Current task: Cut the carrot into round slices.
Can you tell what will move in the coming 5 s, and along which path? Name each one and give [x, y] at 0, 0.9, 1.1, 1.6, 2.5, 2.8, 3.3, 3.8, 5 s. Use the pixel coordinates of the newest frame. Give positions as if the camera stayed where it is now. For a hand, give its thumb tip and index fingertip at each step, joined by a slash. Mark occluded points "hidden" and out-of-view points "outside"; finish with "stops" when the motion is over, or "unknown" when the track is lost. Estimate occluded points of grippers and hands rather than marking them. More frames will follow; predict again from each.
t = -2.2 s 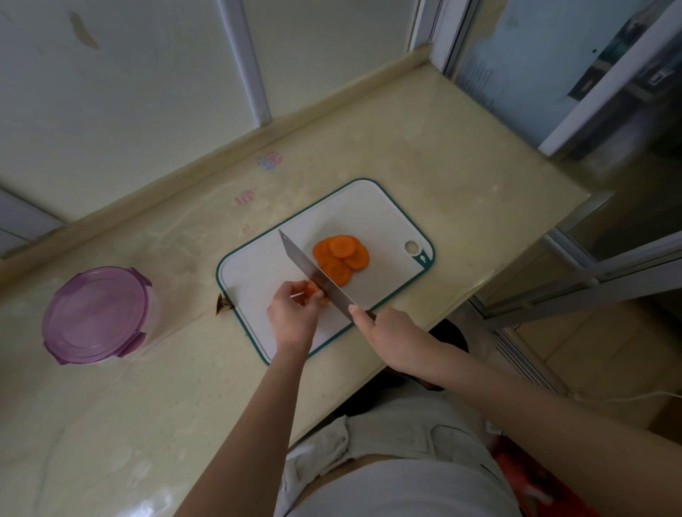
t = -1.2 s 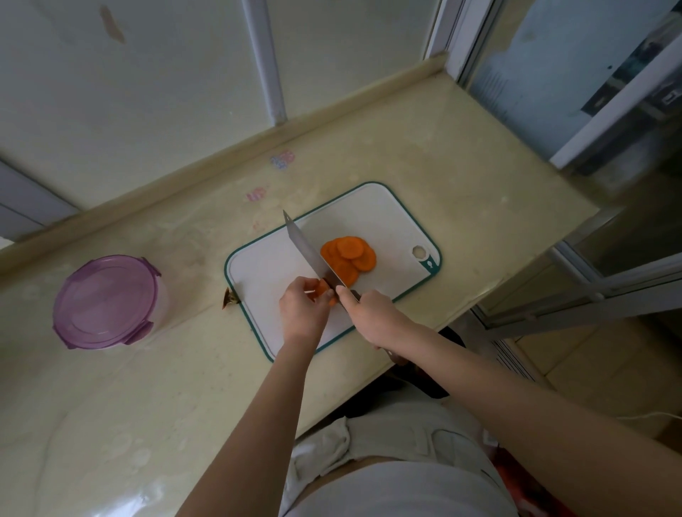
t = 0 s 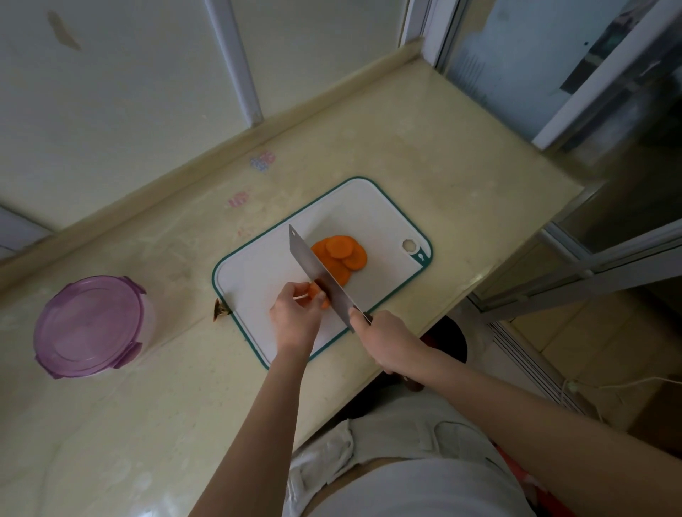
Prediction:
steel kitchen knife: [322, 274] [316, 246] [315, 247] [318, 268] [322, 268] [314, 261] [320, 269] [316, 269] [320, 274]
right hand: [349, 308]/[364, 338] [336, 263]/[359, 285] [337, 269]/[361, 296] [347, 297]/[370, 330] [351, 298]/[373, 334] [341, 282]/[360, 317] [350, 293]/[369, 327] [343, 289]/[363, 323] [349, 301]/[367, 335]

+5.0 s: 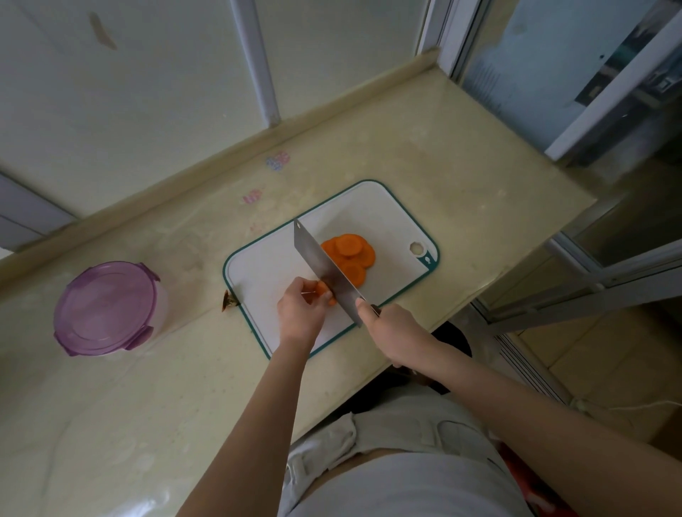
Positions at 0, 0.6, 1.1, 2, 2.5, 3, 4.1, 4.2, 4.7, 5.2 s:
steel kitchen knife: [327, 270] [308, 261] [330, 274] [311, 262] [314, 264] [308, 259] [328, 266] [331, 273] [332, 282] [334, 272]
left hand: [326, 292]/[320, 289] [322, 288]/[315, 285] [324, 289]/[317, 284] [322, 287]/[316, 284] [327, 292]/[321, 286] [327, 291]/[321, 286] [336, 295]/[328, 286] [336, 296]/[328, 286] [339, 298]/[329, 289] [333, 288]/[325, 280]
right hand: [354, 298]/[370, 331] [335, 283]/[351, 317] [360, 305]/[376, 342] [336, 288]/[351, 323] [338, 297]/[356, 328] [336, 288]/[351, 318] [353, 293]/[369, 326] [359, 304]/[378, 338] [366, 321]/[384, 353] [359, 302]/[375, 333]

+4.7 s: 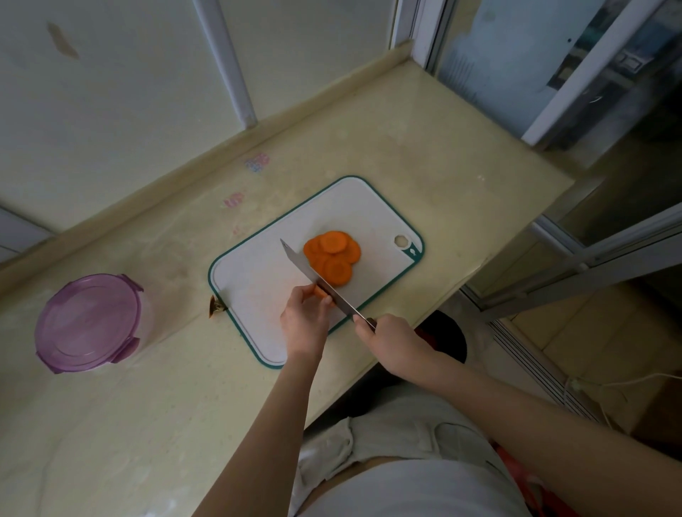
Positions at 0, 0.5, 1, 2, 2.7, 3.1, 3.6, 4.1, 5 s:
steel kitchen knife: [318, 279] [319, 270] [298, 270] [319, 248] [320, 260] [319, 257] [325, 260] [327, 255] [320, 255]
left hand: [326, 295]/[316, 288] [319, 286]/[311, 278] [321, 295]/[311, 287] [328, 288]/[314, 282] [331, 286]/[315, 273] [328, 292]/[316, 279] stops
right hand: [354, 316]/[373, 346] [346, 298]/[364, 328] [329, 302]/[344, 330] [350, 279]/[370, 305] [344, 293]/[358, 320] [348, 294]/[364, 325] [355, 299]/[372, 331] [356, 294]/[373, 325] [351, 293]/[366, 327]

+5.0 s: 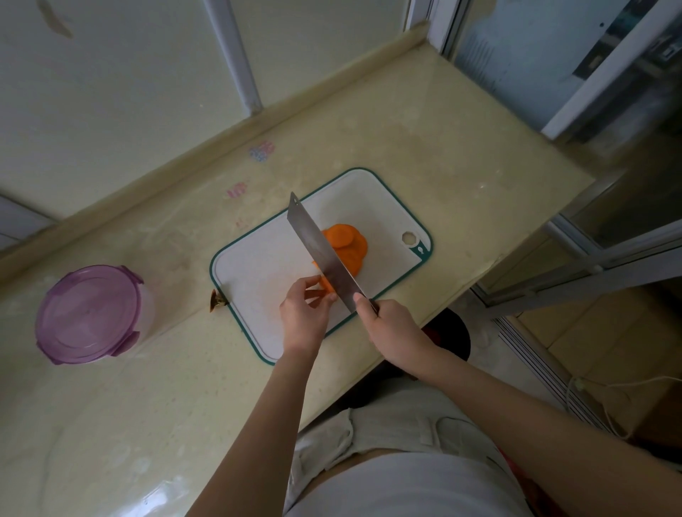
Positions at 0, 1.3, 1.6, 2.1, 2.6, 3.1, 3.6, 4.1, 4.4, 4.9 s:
steel kitchen knife: [324, 254] [322, 254] [313, 246] [307, 248] [317, 256] [301, 247] [324, 263] [304, 253] [312, 240] [325, 256]
right hand: [355, 294]/[370, 330] [351, 289]/[366, 323] [341, 276]/[357, 310] [338, 274]/[357, 307] [349, 284]/[369, 314] [332, 271]/[352, 301] [355, 293]/[375, 321] [335, 283]/[355, 312] [342, 275]/[364, 303] [358, 292]/[377, 323]

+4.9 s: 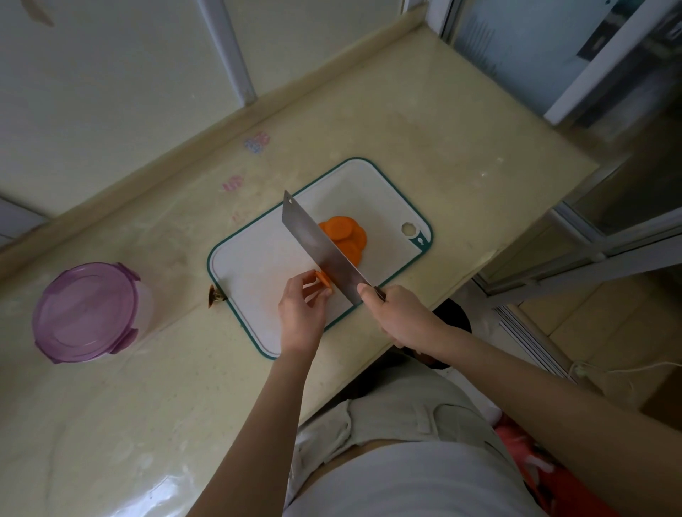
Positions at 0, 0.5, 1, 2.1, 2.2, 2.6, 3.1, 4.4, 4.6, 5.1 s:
steel kitchen knife: [323, 249] [324, 255] [324, 253] [319, 246] [324, 252] [314, 245] [306, 241] [356, 209] [350, 212] [335, 227]
carrot piece: [323, 279] [323, 284] [326, 282] [326, 280] [327, 280] [324, 278] [327, 279] [327, 270] [315, 281] [312, 292]
left hand: [327, 288]/[316, 272] [328, 289]/[322, 278] [331, 291]/[324, 278] [332, 285]/[323, 272] [331, 286]/[323, 273] [329, 283]/[322, 271] [330, 286]/[325, 272] [333, 272]/[326, 261] [313, 267]/[312, 263] [322, 300]/[314, 267]
right hand: [357, 285]/[376, 316] [356, 290]/[375, 319] [355, 286]/[373, 317] [345, 280]/[359, 312] [350, 287]/[363, 317] [337, 283]/[351, 314] [331, 275]/[344, 306] [377, 254]/[388, 286] [370, 258]/[384, 289] [361, 274]/[378, 302]

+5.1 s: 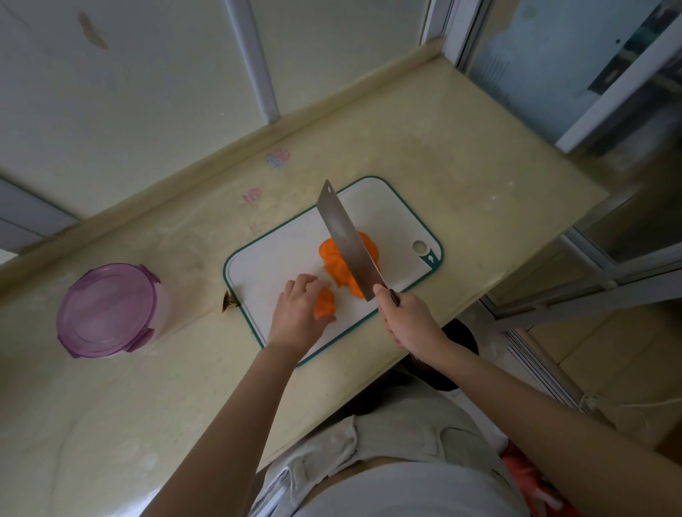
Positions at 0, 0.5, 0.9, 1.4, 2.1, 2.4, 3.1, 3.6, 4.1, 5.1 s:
steel kitchen knife: [350, 241] [350, 245] [335, 270] [326, 274] [324, 271] [329, 272] [328, 274] [320, 275] [311, 261] [314, 277]
left hand: [333, 311]/[326, 279] [323, 298]/[321, 281] [319, 300]/[312, 292] [318, 299]/[310, 300] [318, 298]/[304, 286] [310, 290]/[316, 272] [320, 304]/[312, 292] [328, 318]/[316, 291] [329, 313]/[316, 286] [324, 307]/[313, 301]
right hand: [373, 288]/[388, 316] [373, 290]/[389, 322] [357, 310]/[374, 343] [352, 314]/[370, 347] [348, 312]/[363, 347] [354, 314]/[369, 347] [352, 315]/[365, 349] [337, 315]/[350, 348] [334, 297]/[354, 328] [342, 309]/[360, 340]

